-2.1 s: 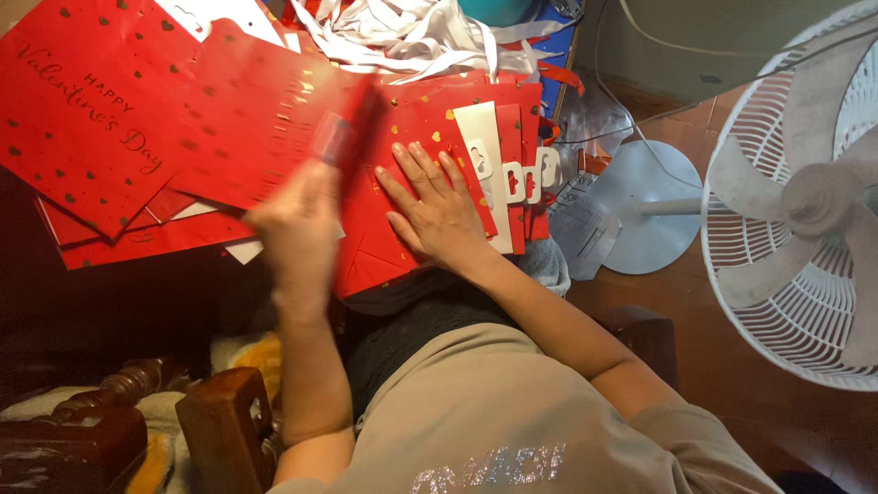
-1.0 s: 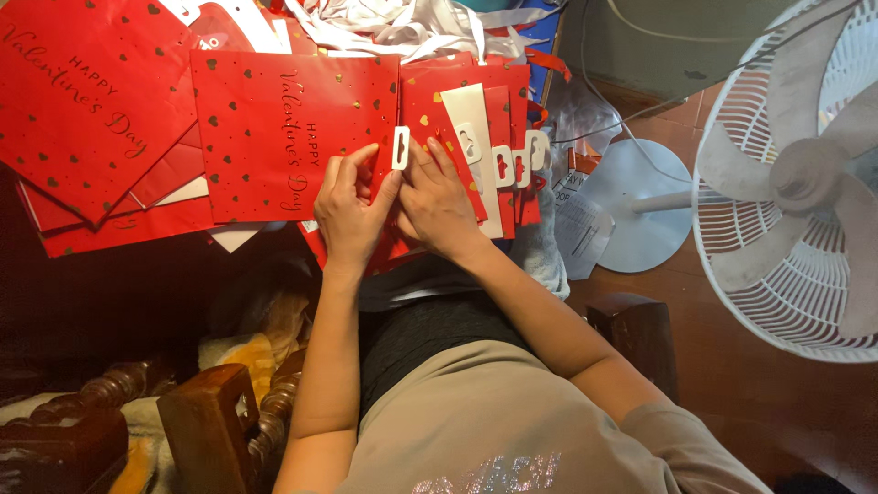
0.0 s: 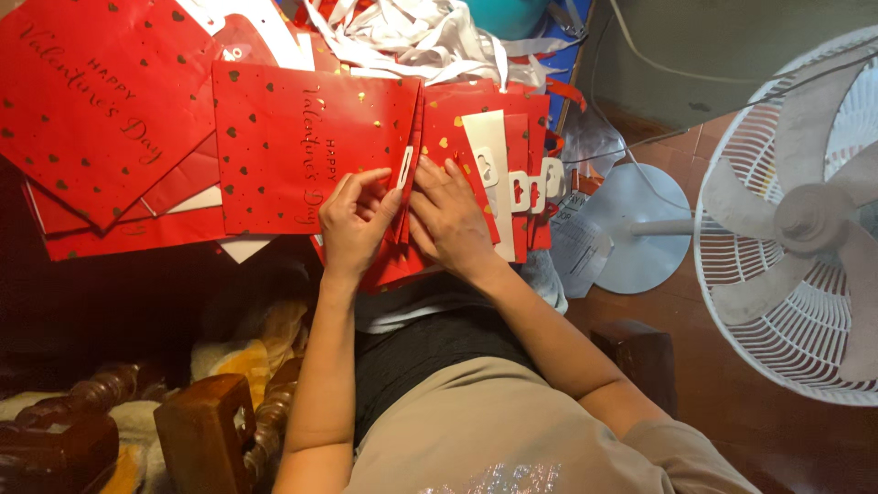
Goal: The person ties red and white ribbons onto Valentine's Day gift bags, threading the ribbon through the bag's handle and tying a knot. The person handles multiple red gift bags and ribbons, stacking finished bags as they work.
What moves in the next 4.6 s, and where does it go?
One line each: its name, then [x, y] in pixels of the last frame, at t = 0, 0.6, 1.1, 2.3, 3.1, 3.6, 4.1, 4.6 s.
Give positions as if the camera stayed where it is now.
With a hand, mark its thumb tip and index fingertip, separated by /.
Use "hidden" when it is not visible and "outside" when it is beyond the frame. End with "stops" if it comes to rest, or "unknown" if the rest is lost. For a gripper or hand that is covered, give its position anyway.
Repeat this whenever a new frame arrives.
red Valentine's gift bag: [316, 151] [318, 149] [340, 147] [335, 129] [343, 139] [351, 145] stops
bunch of white ribbons: [423, 41] [423, 41] [401, 21] [382, 42] stops
bunch of red ribbons: hidden outside outside [353, 3] [451, 8] [452, 23] stops
red ribbon: hidden hidden hidden hidden [484, 55] [439, 138] [419, 167] [462, 197]
left hand: [398, 191]/[388, 173] [381, 186]/[382, 172] [414, 175]/[413, 162] [429, 176]/[424, 158] [423, 177]/[418, 160] [452, 178]/[459, 182] [376, 161]/[385, 152] [409, 162]/[392, 148]
right hand: [409, 213]/[404, 192] [421, 10]/outside outside [367, 21]/outside [504, 68]/[490, 39] [462, 182]/[459, 162] [470, 189]/[477, 187] [466, 140]/[457, 128]

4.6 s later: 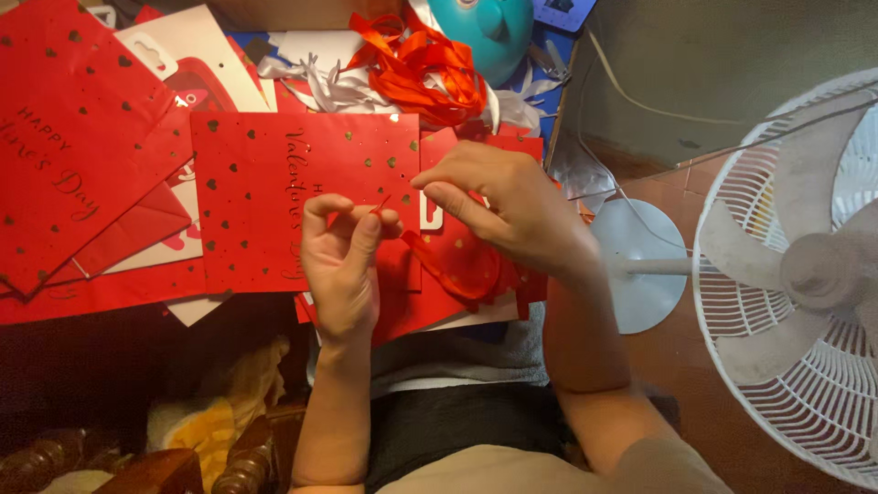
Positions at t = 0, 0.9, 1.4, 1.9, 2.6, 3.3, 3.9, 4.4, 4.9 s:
red ribbon: [432, 261] [414, 293] [410, 297] [408, 291] [411, 284] [408, 294] [534, 302] [397, 244] [403, 246]
left hand: [372, 222]/[353, 206] [406, 227]/[407, 200] [384, 217]/[394, 203] [383, 223]/[392, 210] [397, 214]/[401, 211] [393, 236]/[402, 227] [425, 262]/[401, 201] [381, 240]/[374, 248] [391, 247]/[390, 244]
right hand: [433, 201]/[422, 187] [418, 224]/[421, 216] [399, 220]/[401, 210] [394, 224]/[397, 215] [416, 209]/[413, 186] [424, 230]/[433, 225] [617, 302]/[634, 282] [409, 241]/[414, 236] [413, 248]/[413, 243]

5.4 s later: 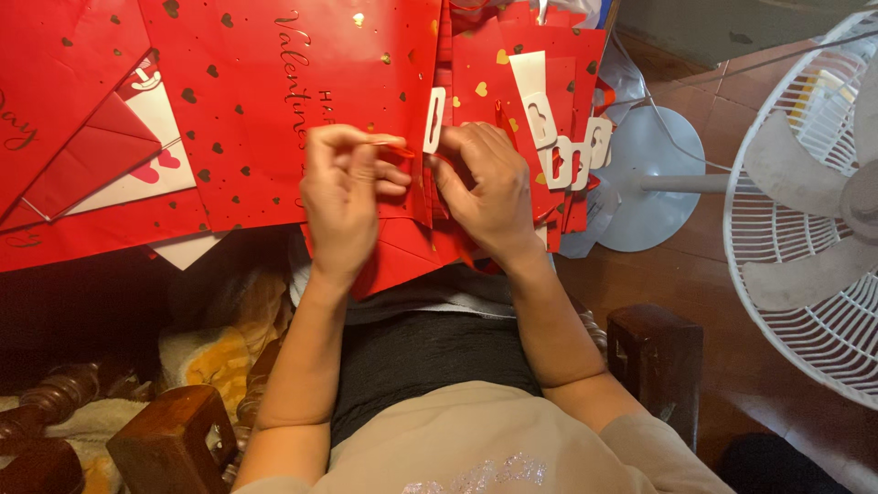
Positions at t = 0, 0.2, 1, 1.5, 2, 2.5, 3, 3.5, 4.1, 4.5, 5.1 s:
red Valentine's gift bag: [305, 107] [303, 102] [308, 105] [310, 106] [311, 103] [309, 102] [306, 99] [291, 109] [300, 147] [310, 144] [309, 144]
red ribbon: [395, 151] [372, 140] [347, 140] [332, 144] [330, 196] [356, 240] [396, 120] [410, 117] [414, 170] [350, 156] [409, 132]
left hand: [374, 142]/[374, 136] [326, 136]/[330, 111] [316, 130]/[320, 119] [334, 135]/[345, 132] [257, 136]/[283, 139] [179, 449]/[201, 447] [367, 112]/[368, 94] [397, 100]/[390, 109] [407, 152]/[402, 174] [213, 138]/[250, 185] [353, 116]/[382, 138]
right hand: [434, 159]/[442, 146] [433, 156]/[443, 149] [438, 164]/[443, 161] [436, 166]/[443, 160] [443, 156]/[454, 160] [444, 141]/[448, 108] [441, 148]/[444, 81] [435, 161]/[419, 95] [431, 160]/[431, 140] [446, 145]/[446, 131] [611, 118]/[593, 108]

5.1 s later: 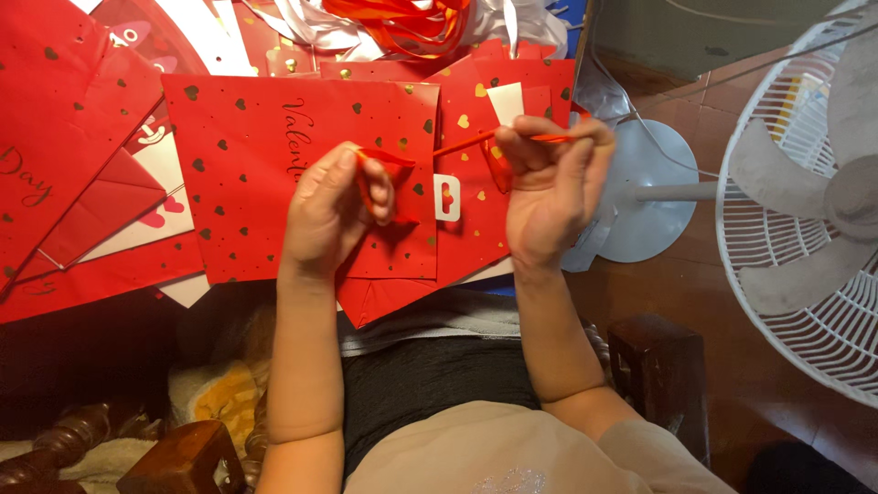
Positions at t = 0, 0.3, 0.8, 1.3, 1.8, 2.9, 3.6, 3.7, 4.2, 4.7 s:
red Valentine's gift bag: [305, 178] [304, 180] [298, 174] [283, 173] [289, 190] [338, 175] [337, 170] stops
red ribbon: [398, 162] [496, 140] [456, 109] [353, 185] [379, 206] hidden hidden hidden hidden hidden
red ribbon: hidden hidden hidden hidden hidden hidden hidden hidden [428, 114] [426, 288]
left hand: [345, 151]/[373, 169] [394, 180]/[381, 158] [407, 218]/[390, 167] [371, 246]/[359, 201] [392, 261]/[392, 226] [479, 222]/[428, 144] [465, 205]/[419, 136] [464, 206]/[420, 139] [400, 196]/[413, 170] [405, 197]/[414, 174]
right hand: [586, 138]/[568, 130] [679, 180]/[657, 170] [463, 195]/[466, 121] [401, 254]/[392, 197] [404, 223]/[427, 180] [466, 122]/[465, 85] [381, 115]/[403, 52] [382, 115]/[406, 55] [426, 236]/[417, 221] [463, 241]/[453, 226]

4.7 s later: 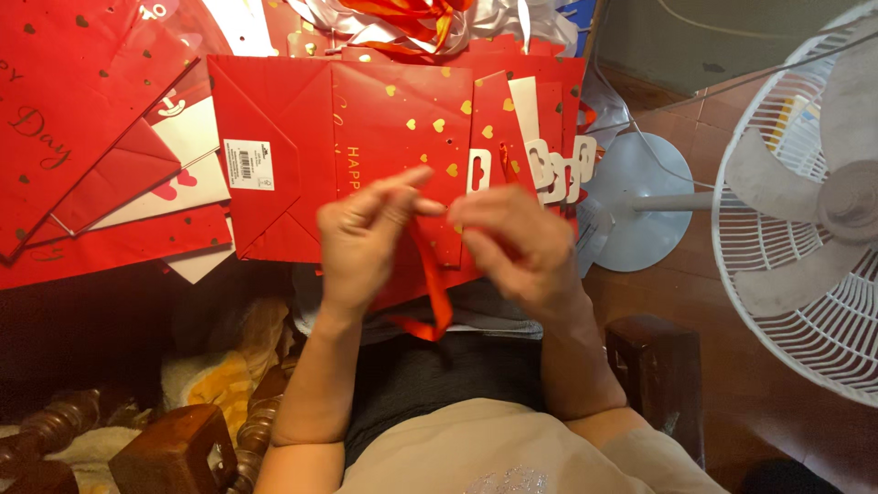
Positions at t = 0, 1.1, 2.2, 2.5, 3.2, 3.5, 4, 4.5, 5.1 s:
red ribbon: [432, 281] [501, 264] [397, 216] [417, 238] [421, 231] [392, 204] [367, 198] [349, 194] [415, 218]
left hand: [414, 192]/[423, 170] [445, 250]/[421, 164] [414, 223]/[407, 200] [410, 264]/[429, 238] [410, 216]/[407, 209] [367, 192]/[366, 184] [301, 178]/[312, 171] [270, 175]/[283, 169] [376, 205]/[393, 160]
right hand: [470, 236]/[461, 221] [638, 317]/[634, 309] [430, 215]/[433, 209] [435, 214]/[444, 208] [432, 220]/[441, 208] [429, 228]/[440, 212] [454, 218]/[470, 235] [459, 233]/[462, 210] [465, 224]/[455, 201]

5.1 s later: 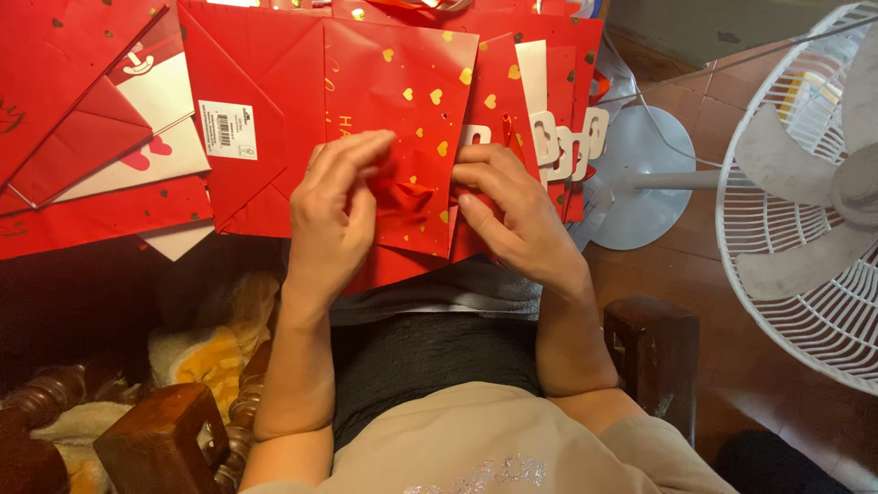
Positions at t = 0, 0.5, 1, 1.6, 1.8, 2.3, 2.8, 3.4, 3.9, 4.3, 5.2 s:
red Valentine's gift bag: [329, 132] [325, 131] [322, 135] [320, 128] [320, 129] [322, 127] [313, 134] [314, 133] [311, 123] [307, 129] [307, 143]
red ribbon: [409, 195] [411, 199] [410, 203] [302, 318] [304, 310] [419, 226] [403, 234] [400, 216] [391, 113] [401, 126] hidden
left hand: [368, 180]/[386, 131] [398, 195]/[400, 154] [353, 253]/[380, 211] outside/[175, 463] [190, 338]/[196, 337] [415, 132]/[415, 125] [415, 117]/[408, 125] [406, 134]/[409, 133] [318, 125]/[336, 101] [361, 121]/[363, 87] [393, 188]/[382, 134]
right hand: [462, 202]/[452, 177] [448, 213]/[447, 184] [467, 186]/[454, 172] [444, 180]/[455, 170] [446, 179]/[453, 147] [445, 182]/[455, 124] [445, 155]/[436, 105] [479, 101]/[466, 97] [546, 92]/[525, 78] [671, 123]/[641, 112] [409, 169]/[391, 180]

